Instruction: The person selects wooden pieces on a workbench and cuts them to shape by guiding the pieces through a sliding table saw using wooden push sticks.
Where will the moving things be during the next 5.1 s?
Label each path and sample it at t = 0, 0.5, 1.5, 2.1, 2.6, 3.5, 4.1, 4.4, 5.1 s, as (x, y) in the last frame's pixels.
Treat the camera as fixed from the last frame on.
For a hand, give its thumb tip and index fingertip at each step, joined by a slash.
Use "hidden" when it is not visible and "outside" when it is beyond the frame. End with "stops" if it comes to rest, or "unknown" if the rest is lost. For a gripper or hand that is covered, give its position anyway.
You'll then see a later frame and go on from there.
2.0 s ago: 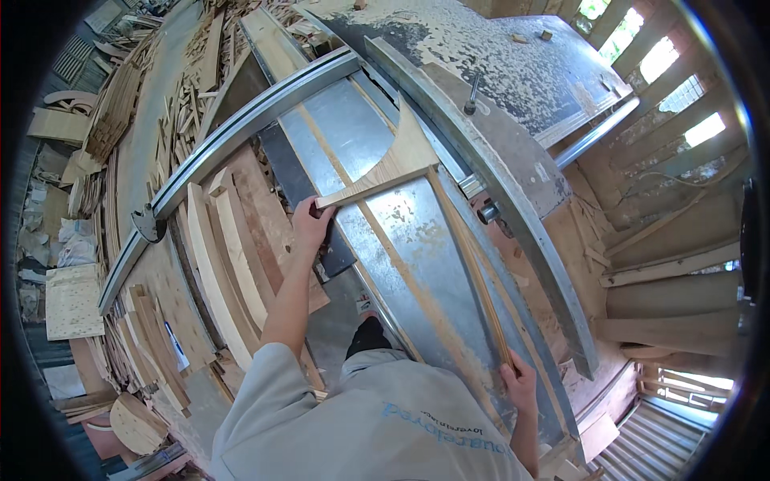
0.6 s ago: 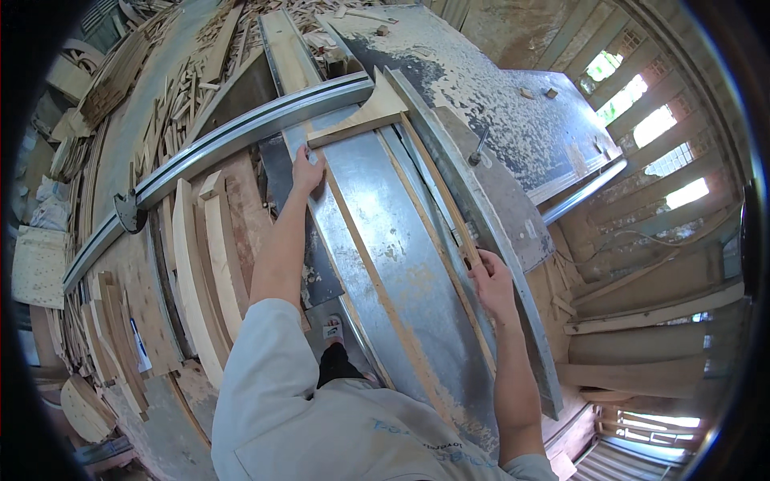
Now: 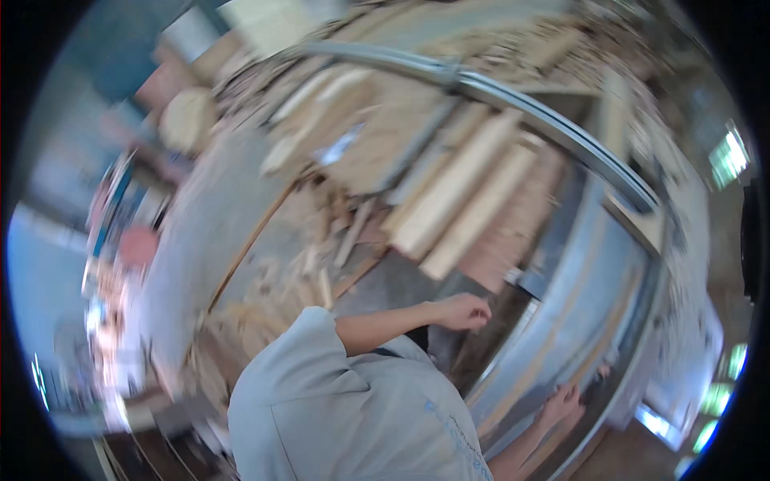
long wooden push stick: (605, 331) hidden hidden hidden hidden hidden (532, 363) (532, 363) (592, 341)
left hand: (483, 319)/(487, 313) (351, 350)/(346, 349) (237, 297)/(247, 304) (189, 244)/(192, 248) (171, 225)/(172, 227) (222, 228)/(227, 226) (300, 306)/(308, 305) (362, 332)/(372, 330) (468, 312)/(469, 307)
right hand: (566, 386)/(574, 381) (499, 355)/(509, 356) (267, 243)/(273, 243) (220, 181)/(225, 181) (204, 206)/(209, 207) (179, 283)/(183, 285) (242, 340)/(245, 342) (343, 415)/(341, 416) (538, 387)/(544, 393)

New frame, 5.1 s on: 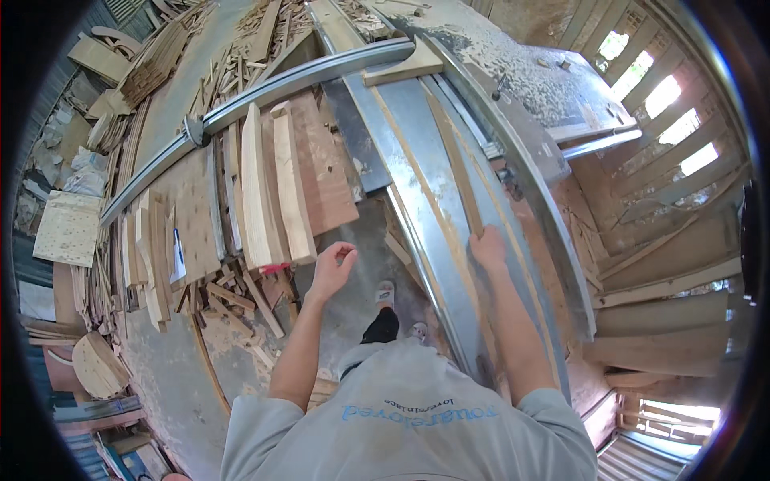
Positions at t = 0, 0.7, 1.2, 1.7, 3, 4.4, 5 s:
long wooden push stick: (457, 162) (472, 80) (477, 70) (491, 92) (477, 92) (459, 88) (455, 89)
left hand: (357, 252)/(356, 249) (377, 118)/(361, 108) (387, 130)/(370, 116) (406, 218)/(388, 219) (410, 193)/(394, 207) (408, 186)/(394, 200) (405, 182)/(392, 196)
right hand: (477, 234)/(488, 231) (513, 154)/(513, 155) (517, 142)/(515, 130) (511, 132)/(506, 123) (504, 119)/(501, 115) (491, 108)/(488, 104) (489, 107)/(486, 102)

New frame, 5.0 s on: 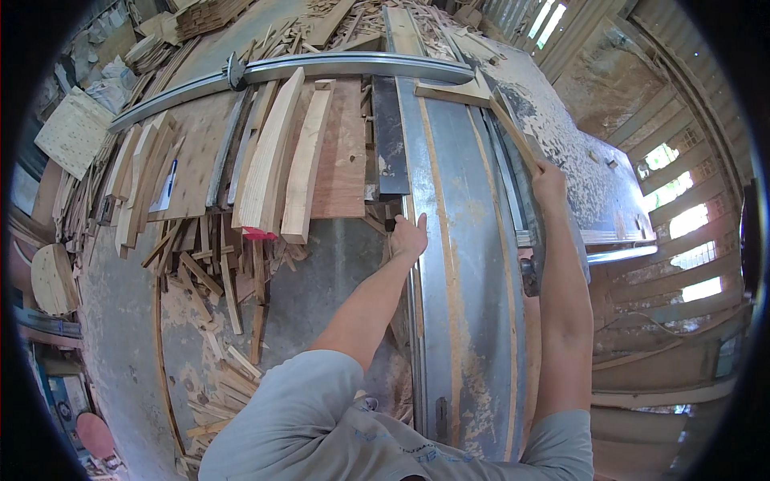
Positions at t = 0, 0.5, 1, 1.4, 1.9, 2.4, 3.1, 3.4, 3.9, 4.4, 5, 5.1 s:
long wooden push stick: (516, 136) (507, 127) (531, 158) (530, 167) (521, 123) (517, 127) (514, 119) (530, 113) (538, 130) (448, 196) (454, 211) (450, 211)
large curved wooden piece: (462, 91) (452, 86) (446, 83) (446, 83) (454, 82) outside hidden hidden hidden hidden hidden hidden
small cut wooden block: hidden hidden (477, 80) (477, 80) (477, 80) (477, 80) (476, 74) (470, 52) (433, 39) (361, 112) (254, 102) (236, 107)
left hand: (424, 215)/(404, 224) (420, 208)/(401, 217) (415, 208)/(396, 215) (403, 95)/(396, 89) (424, 88)/(423, 83) outside (463, 64)/(465, 64) (450, 55)/(448, 54) (430, 57)/(430, 70) (354, 140)/(349, 148) (253, 131)/(252, 143) (237, 133)/(237, 145)
right hand: (540, 168)/(537, 162) (529, 160)/(527, 154) (557, 230)/(556, 225) (559, 245)/(561, 238) (555, 154)/(556, 150) (550, 156)/(551, 157) (542, 144)/(542, 144) (545, 142)/(547, 145) (549, 185)/(549, 185) (474, 269)/(476, 262) (451, 294)/(463, 286) (448, 296)/(463, 288)

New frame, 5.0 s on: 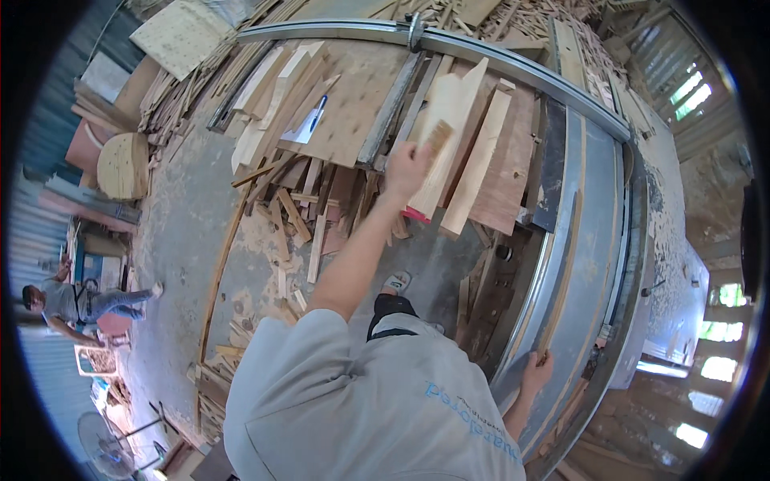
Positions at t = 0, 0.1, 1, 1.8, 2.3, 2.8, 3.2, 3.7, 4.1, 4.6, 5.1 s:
long wooden push stick: (567, 277) (564, 275) (546, 291) stops
small cut wooden block: (438, 118) (410, 109) (497, 211) stops
curved wooden piece with thin tip: hidden hidden outside outside outside outside outside outside outside (504, 404) (488, 455)
left hand: (428, 147)/(420, 155) (404, 138)/(398, 147) (492, 186)/(498, 167) (524, 248)/(526, 232) (500, 462)/(507, 458) (498, 474)/(505, 461) outside/(507, 477) outside (524, 470)/(526, 454) (496, 338)/(512, 337) (483, 430)/(475, 424)
right hand: (536, 354)/(547, 349) (534, 354)/(547, 350) (481, 363)/(485, 366) outside outside outside outside outside outside outside outside

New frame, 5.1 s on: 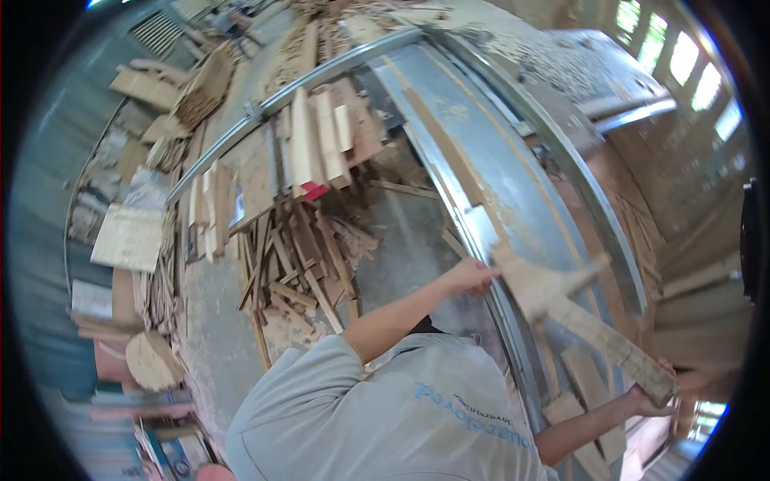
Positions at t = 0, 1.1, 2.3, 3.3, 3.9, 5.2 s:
long wooden push stick: (443, 142) (443, 142) (443, 142) (443, 142) (443, 142) (464, 165)
curved wooden piece with thin tip: (538, 284) (585, 315) stops
thick curved wooden piece: (614, 349) (495, 226) (479, 227) (465, 153) (427, 99) (441, 48)
left hand: (494, 260)/(489, 267) (485, 224)/(487, 245) (467, 204)/(493, 233) (465, 194)/(466, 194) (414, 85)/(434, 108) (408, 106)/(411, 111)
right hand: (673, 409)/(673, 370) (614, 439)/(614, 442) (566, 473)/(563, 468) (648, 420)/(655, 418) (473, 141)/(478, 133) (490, 200)/(489, 212)

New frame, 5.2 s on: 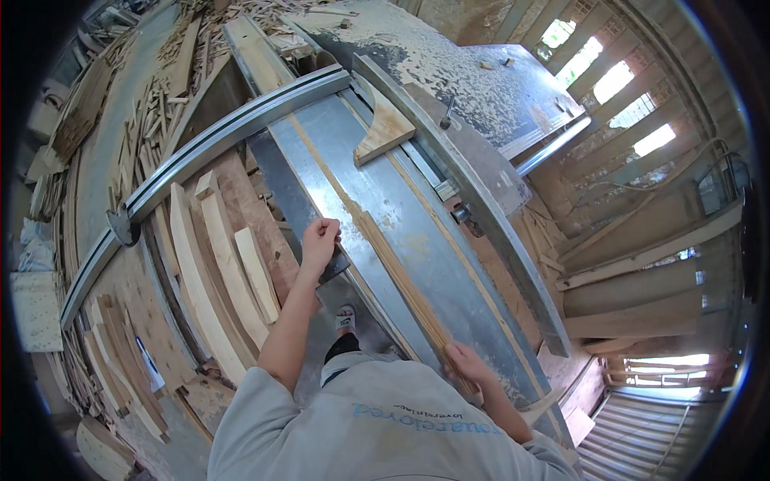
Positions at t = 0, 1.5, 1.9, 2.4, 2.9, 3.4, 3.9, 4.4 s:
long wooden push stick: (409, 295) (446, 196) (429, 165) (437, 154) (435, 148) (431, 143) (424, 136) (424, 134)
thick curved wooden piece: (384, 127) (377, 107) (359, 86) (356, 87) (360, 89) (358, 85) (353, 82) (348, 82)
left hand: (337, 222)/(339, 226) (369, 160)/(346, 144) (348, 138)/(330, 121) (348, 140)/(328, 123) (351, 135)/(336, 118) (347, 132)/(327, 114) (341, 127)/(324, 111) (340, 132)/(321, 116)
right hand: (448, 348)/(445, 355) (488, 266)/(487, 253) (471, 222)/(471, 212) (485, 208)/(483, 199) (486, 198)/(483, 179) (482, 194)/(478, 177) (478, 184)/(473, 169) (475, 178)/(468, 163)

